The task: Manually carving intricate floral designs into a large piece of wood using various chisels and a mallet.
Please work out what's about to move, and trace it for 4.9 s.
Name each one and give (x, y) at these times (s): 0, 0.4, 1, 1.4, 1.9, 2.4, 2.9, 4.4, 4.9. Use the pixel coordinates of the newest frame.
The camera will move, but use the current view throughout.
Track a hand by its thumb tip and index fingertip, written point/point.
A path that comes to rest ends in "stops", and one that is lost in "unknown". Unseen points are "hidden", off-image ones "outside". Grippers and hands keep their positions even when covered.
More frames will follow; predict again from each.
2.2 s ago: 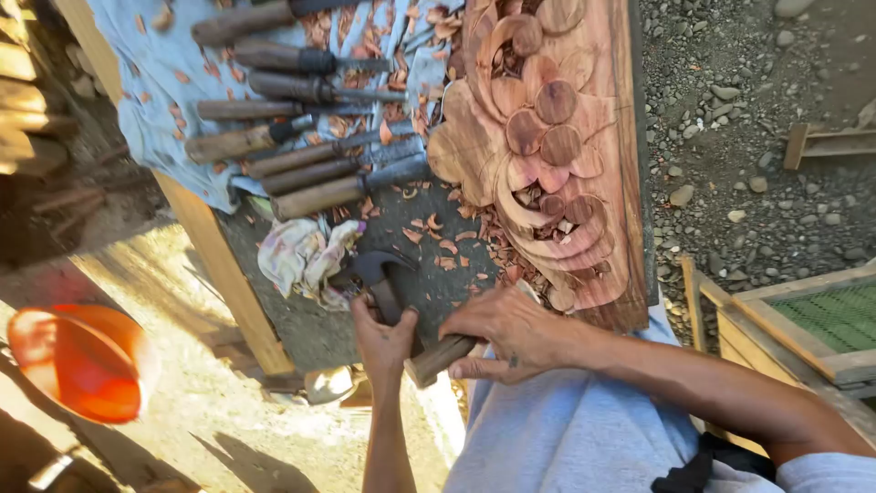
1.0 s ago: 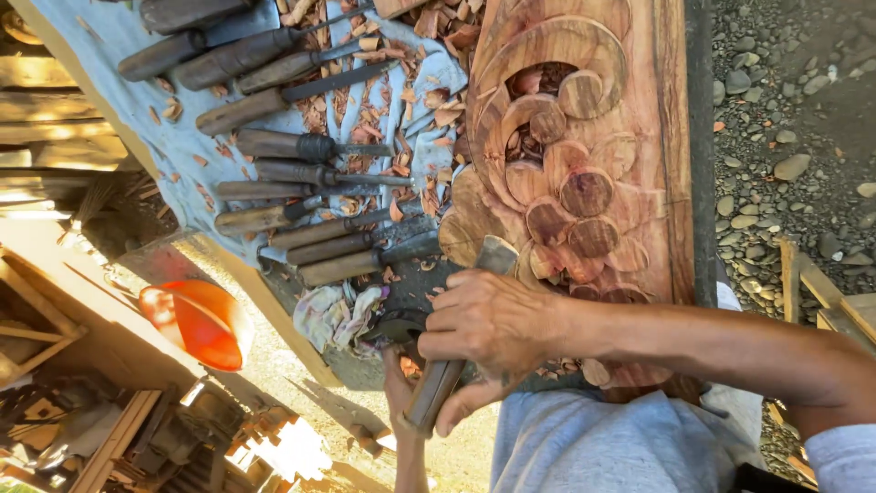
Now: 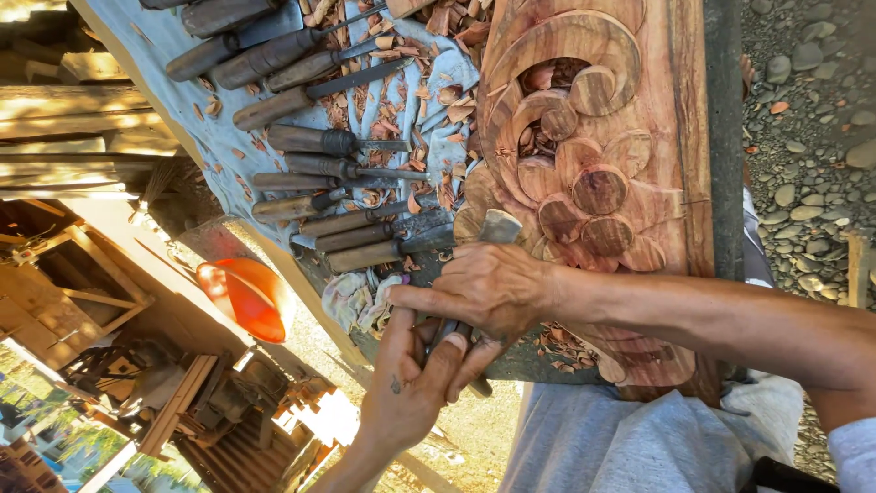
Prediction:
wide-bladed chisel with wooden handle: (474, 288) (477, 277) (479, 271) (424, 286) (319, 284) (230, 321) stops
left hand: (455, 334)/(453, 306) (469, 319)/(468, 297) (466, 312)/(466, 287) (292, 361)/(308, 318) (354, 380)/(347, 357) (319, 260)/(230, 234) (321, 273)/(249, 248) (212, 19)/outside (236, 8)/outside
right hand: (463, 388)/(392, 290) (465, 358)/(409, 280) (469, 364)/(408, 276) (382, 353)/(362, 274) (361, 238)/(315, 218) (525, 55)/outside (549, 39)/outside (487, 57)/outside (489, 67)/outside

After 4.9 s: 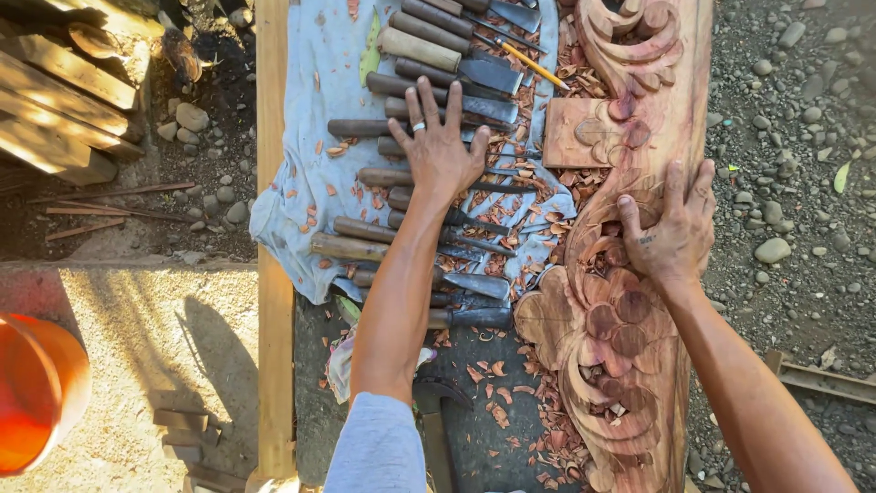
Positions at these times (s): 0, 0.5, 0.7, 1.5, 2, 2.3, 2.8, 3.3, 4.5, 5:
wide-bladed chisel with wooden handle: (445, 278) (445, 278) (445, 278) (445, 278) (445, 278) (445, 278) (434, 258) (441, 206) stops
left hand: (486, 132)/(454, 82) (432, 88)/(426, 59) (388, 113)/(386, 92) (396, 136)/(376, 125) (404, 131)/(383, 118) (383, 227)/(368, 202) (409, 273)/(413, 245) (408, 208)/(420, 183) (441, 209)/(406, 169) (450, 105)/(408, 53)
right hand: (623, 204)/(676, 165) (629, 205)/(682, 167) (630, 206)/(683, 168) (629, 208)/(679, 171) (636, 206)/(685, 172) (643, 218)/(686, 178) (649, 222)/(687, 179) (657, 226)/(695, 182) (626, 202)/(679, 166) (616, 201)/(665, 157)

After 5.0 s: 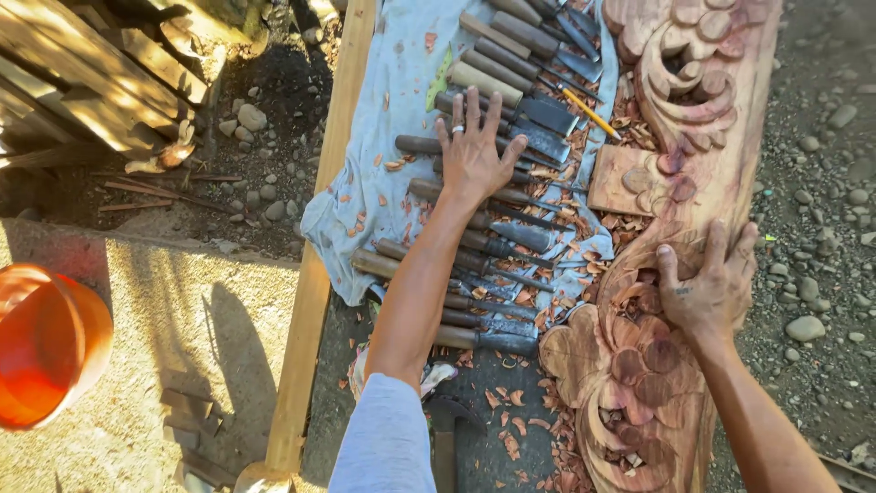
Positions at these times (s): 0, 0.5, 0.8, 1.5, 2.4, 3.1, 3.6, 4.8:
chisel with tan handle and black collar: (424, 278) (424, 278) (424, 278) (424, 278) (413, 283) (487, 302) stops
slim chisel with brown handle: (452, 273) (452, 273) (452, 273) (452, 273) (452, 273) (451, 279) (454, 276) (484, 284)
left hand: (523, 139)/(496, 89) (532, 133)/(502, 84) (535, 136)/(500, 84) (534, 143)/(493, 91) (354, 266)/(349, 249) (408, 262)/(389, 247) (410, 249)/(400, 253) (403, 315)/(382, 315)
right hand: (662, 252)/(717, 221) (656, 249)/(711, 219) (654, 243)/(708, 212) (652, 247)/(703, 217) (666, 262)/(715, 235) (665, 263)/(715, 234) (670, 267)/(716, 237) (679, 279)/(732, 252)

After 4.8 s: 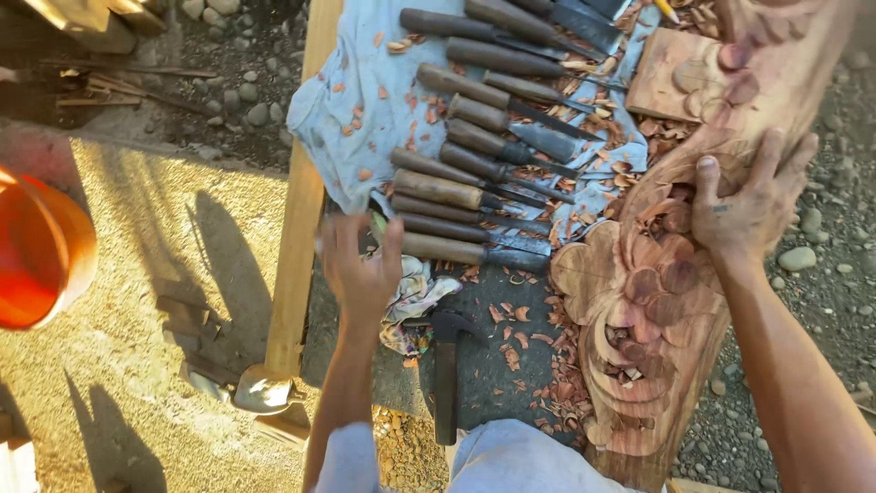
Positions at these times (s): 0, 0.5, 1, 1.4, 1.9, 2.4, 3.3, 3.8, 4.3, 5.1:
black claw hammer: (445, 364) (445, 345) (449, 373) stops
narrow gouge with dark brown handle: (531, 26) (531, 26) (531, 26) (531, 26) (531, 26) (531, 26) (552, 10) (602, 68) (575, 335) (572, 381)
left hand: (395, 221)/(369, 222) (454, 362)/(451, 322) (494, 279)/(487, 230) (504, 232)/(484, 174) (509, 245)/(486, 182) (516, 236)/(489, 173) outside (586, 29)/(585, 30) (563, 351)/(550, 318) (564, 411)/(568, 394)
right hand: (708, 173)/(776, 139) (723, 176)/(788, 144) (715, 175)/(784, 147) (706, 176)/(775, 152) (712, 171)/(785, 140) (709, 176)/(780, 147) (704, 166)/(777, 135) (699, 192)/(760, 167) (747, 209)/(759, 197) (559, 383)/(548, 369)

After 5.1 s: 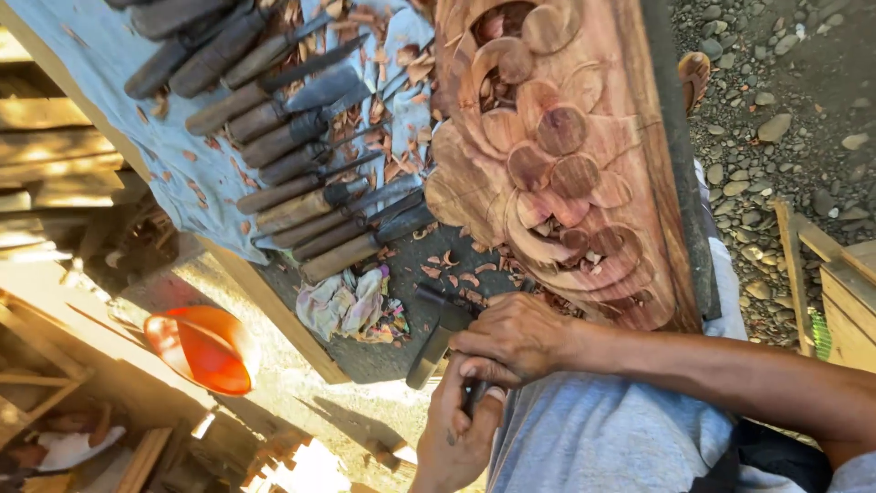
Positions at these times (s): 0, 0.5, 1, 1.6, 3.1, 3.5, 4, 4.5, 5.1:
narrow gouge with dark brown handle: (486, 359) (491, 306) (489, 300) (487, 300) (470, 289) (475, 281) (485, 267) stops
left hand: (494, 392)/(494, 368) (496, 341)/(499, 323) (496, 333)/(497, 310) (488, 334)/(491, 317) (467, 319)/(469, 310) (473, 325)/(471, 312) (494, 303)/(490, 291) (493, 296)/(488, 286) (499, 303)/(494, 286)
right hand: (466, 375)/(465, 351) (466, 330)/(462, 312) (467, 322)/(465, 309) (464, 324)/(468, 310) (441, 307)/(443, 291) (450, 325)/(438, 294) (465, 300)/(455, 285) (464, 293)/(459, 280) (467, 281)/(468, 276)

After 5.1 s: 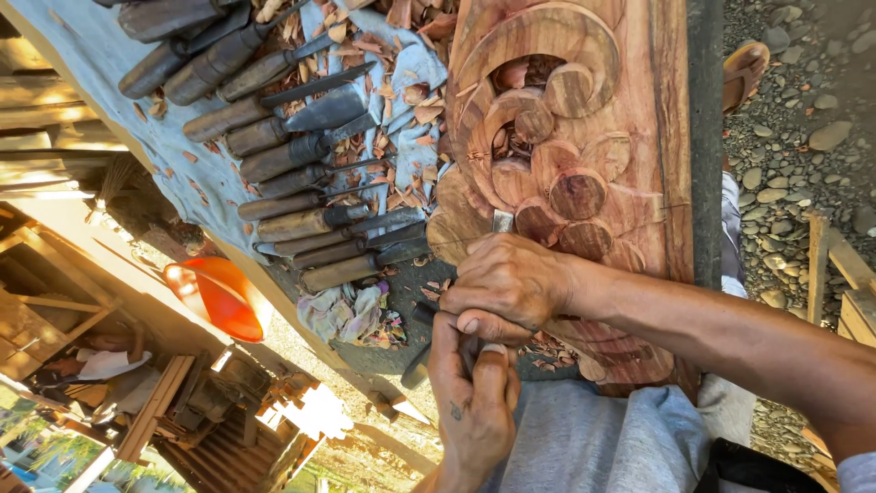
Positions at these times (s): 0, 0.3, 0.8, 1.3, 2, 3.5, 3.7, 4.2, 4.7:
narrow gouge with dark brown handle: (485, 292) (493, 300) (494, 303) (491, 294) (509, 341) (497, 306) (498, 309) (499, 304) (562, 402)
left hand: (495, 343)/(492, 324) (473, 379)/(455, 344) (505, 391)/(485, 405) (501, 387)/(476, 402) (534, 473)/(505, 345) (505, 388)/(493, 341) (510, 384)/(497, 341) (534, 385)/(517, 323) outside/(579, 420)
right hand: (463, 320)/(463, 305) (460, 308)/(465, 296) (463, 297)/(472, 291) (456, 294)/(463, 284) (487, 401)/(447, 327) (476, 332)/(469, 300) (482, 334)/(470, 302) (474, 332)/(491, 308) (533, 460)/(524, 380)

